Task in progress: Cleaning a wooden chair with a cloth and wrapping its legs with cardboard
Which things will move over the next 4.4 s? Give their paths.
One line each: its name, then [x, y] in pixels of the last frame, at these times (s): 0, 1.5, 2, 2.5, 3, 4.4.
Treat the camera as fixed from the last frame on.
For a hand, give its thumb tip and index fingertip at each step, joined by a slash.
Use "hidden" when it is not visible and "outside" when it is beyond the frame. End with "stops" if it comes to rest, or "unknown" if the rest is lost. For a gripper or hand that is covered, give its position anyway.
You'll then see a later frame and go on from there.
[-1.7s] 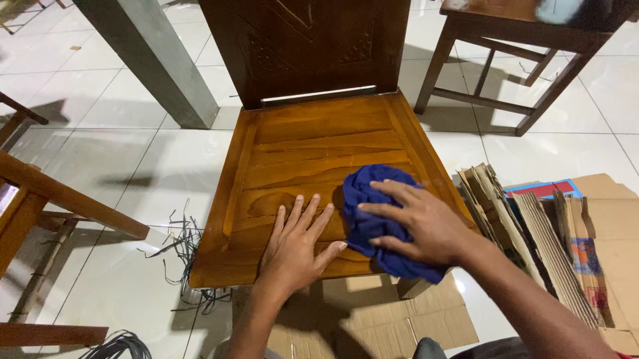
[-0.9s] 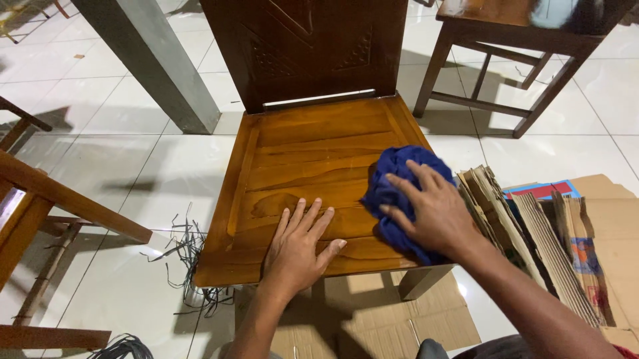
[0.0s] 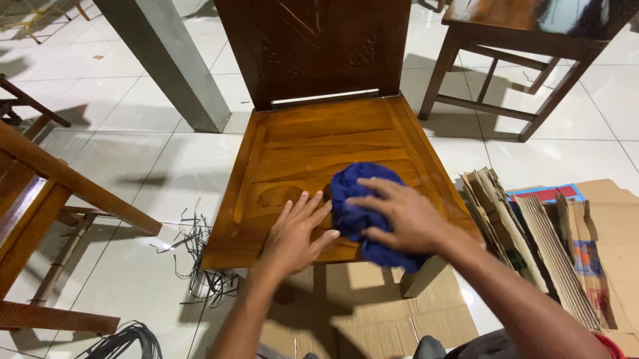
blue cloth: [377, 214] [320, 216] [283, 216] [283, 188] [383, 171] [389, 165]
left hand: [334, 231]/[330, 203] [260, 214]/[244, 183] [248, 201]/[239, 188] [272, 191]/[256, 168] [299, 221]/[291, 190] [304, 223]/[298, 194]
right hand: [367, 232]/[351, 203] [316, 240]/[298, 209] [274, 242]/[260, 208] [276, 204]/[268, 175] [369, 175]/[370, 147] [373, 172]/[378, 140]

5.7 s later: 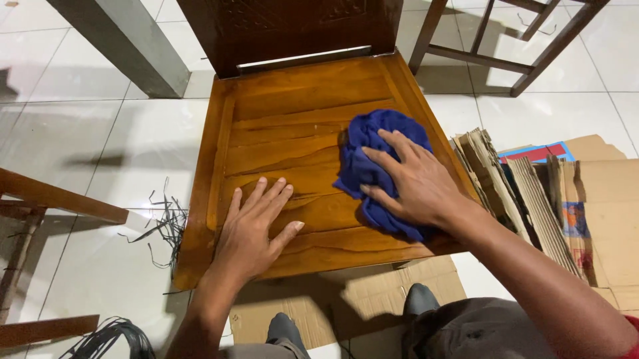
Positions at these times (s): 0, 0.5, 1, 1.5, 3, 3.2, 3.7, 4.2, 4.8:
blue cloth: [384, 172] [394, 146] [398, 132] [399, 136] [389, 149] [392, 176] [356, 145] [349, 101] [283, 106]
right hand: [366, 191]/[363, 150] [371, 161]/[376, 124] [378, 140]/[385, 107] [379, 142]/[386, 112] [370, 162]/[375, 128] [378, 185]/[377, 148] [343, 158]/[341, 124] [329, 112]/[334, 83] [267, 115]/[269, 85]

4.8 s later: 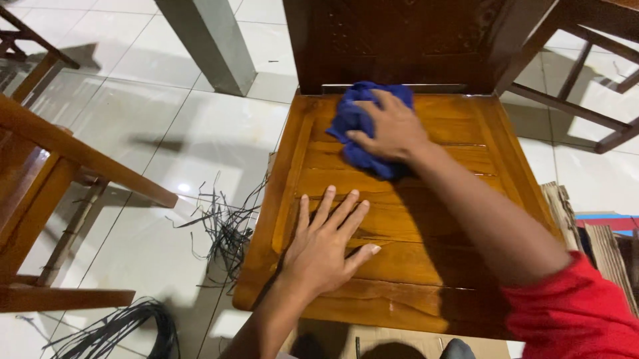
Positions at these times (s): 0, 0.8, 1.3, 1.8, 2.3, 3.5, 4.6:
blue cloth: [369, 128] [382, 135] [462, 246] [468, 262] [479, 276] [542, 238] [541, 224]
wooden chair with carved backrest: [399, 130] [399, 130] [399, 130] [399, 130] [399, 130] [413, 138] [413, 134]
left hand: [375, 247]/[366, 202] [372, 238]/[363, 207] [368, 239]/[362, 209] [368, 237]/[363, 209] [362, 232]/[361, 208] [328, 253]/[301, 227] [343, 251]/[300, 228]
right hand: [352, 134]/[358, 103] [367, 148]/[367, 119] [451, 266]/[444, 223] [456, 284]/[453, 240] [457, 296]/[464, 248] [539, 247]/[542, 221] [521, 231]/[527, 194]

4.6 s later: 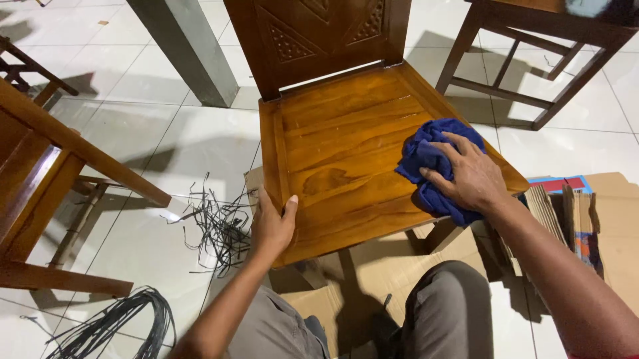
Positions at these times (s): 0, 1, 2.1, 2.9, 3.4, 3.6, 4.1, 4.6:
blue cloth: [441, 168] [393, 140] [385, 143] [383, 76] [363, 51] [368, 29] [385, 28] [379, 26]
left hand: [292, 200]/[261, 190] [316, 122]/[310, 108] [316, 111]/[310, 120] [321, 116]/[312, 109] [321, 117]/[312, 111] [322, 119]/[312, 116] [321, 118]/[313, 109] [321, 117]/[313, 110]
right hand: [427, 174]/[431, 147] [387, 148]/[385, 119] [377, 148]/[381, 125] [377, 90]/[371, 82] [353, 69]/[353, 56] [349, 50]/[354, 28] [365, 46]/[368, 7] [363, 47]/[354, 20]

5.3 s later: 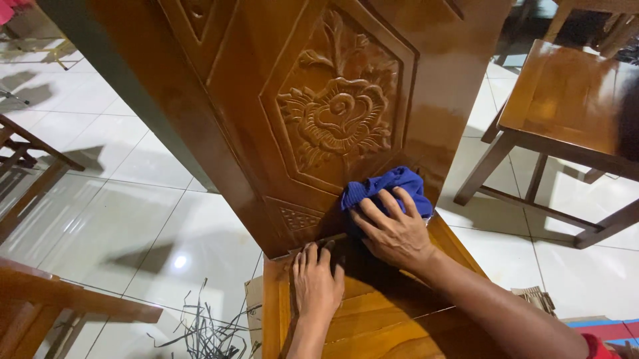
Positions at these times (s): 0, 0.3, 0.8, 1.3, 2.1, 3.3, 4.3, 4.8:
blue cloth: [387, 201] [408, 188] [379, 189] [343, 224] [305, 241] [375, 155] [384, 90] [400, 57]
left hand: [337, 267]/[327, 250] [340, 261]/[329, 249] [276, 260]/[261, 256] [251, 261]/[254, 240] [260, 265]/[261, 243] [315, 258]/[283, 232] stops
right hand: [363, 226]/[353, 206] [379, 199]/[380, 179] [355, 198]/[354, 186] [329, 232]/[307, 231] [294, 260]/[271, 251] [338, 167]/[352, 130] [348, 104]/[359, 70] [361, 59]/outside

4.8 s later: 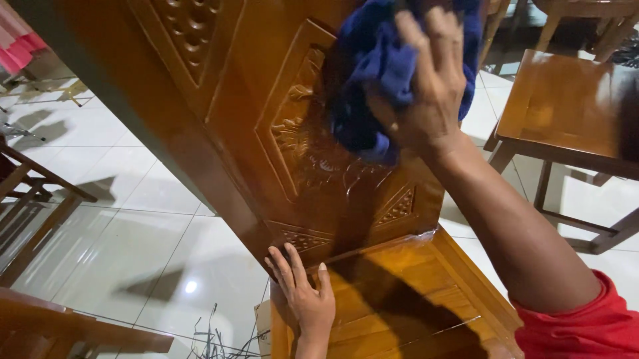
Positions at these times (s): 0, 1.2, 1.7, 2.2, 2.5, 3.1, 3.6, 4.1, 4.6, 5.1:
blue cloth: [401, 75] hidden hidden [203, 130] [236, 194] [275, 150] [327, 224] [301, 156] [378, 182] [389, 212]

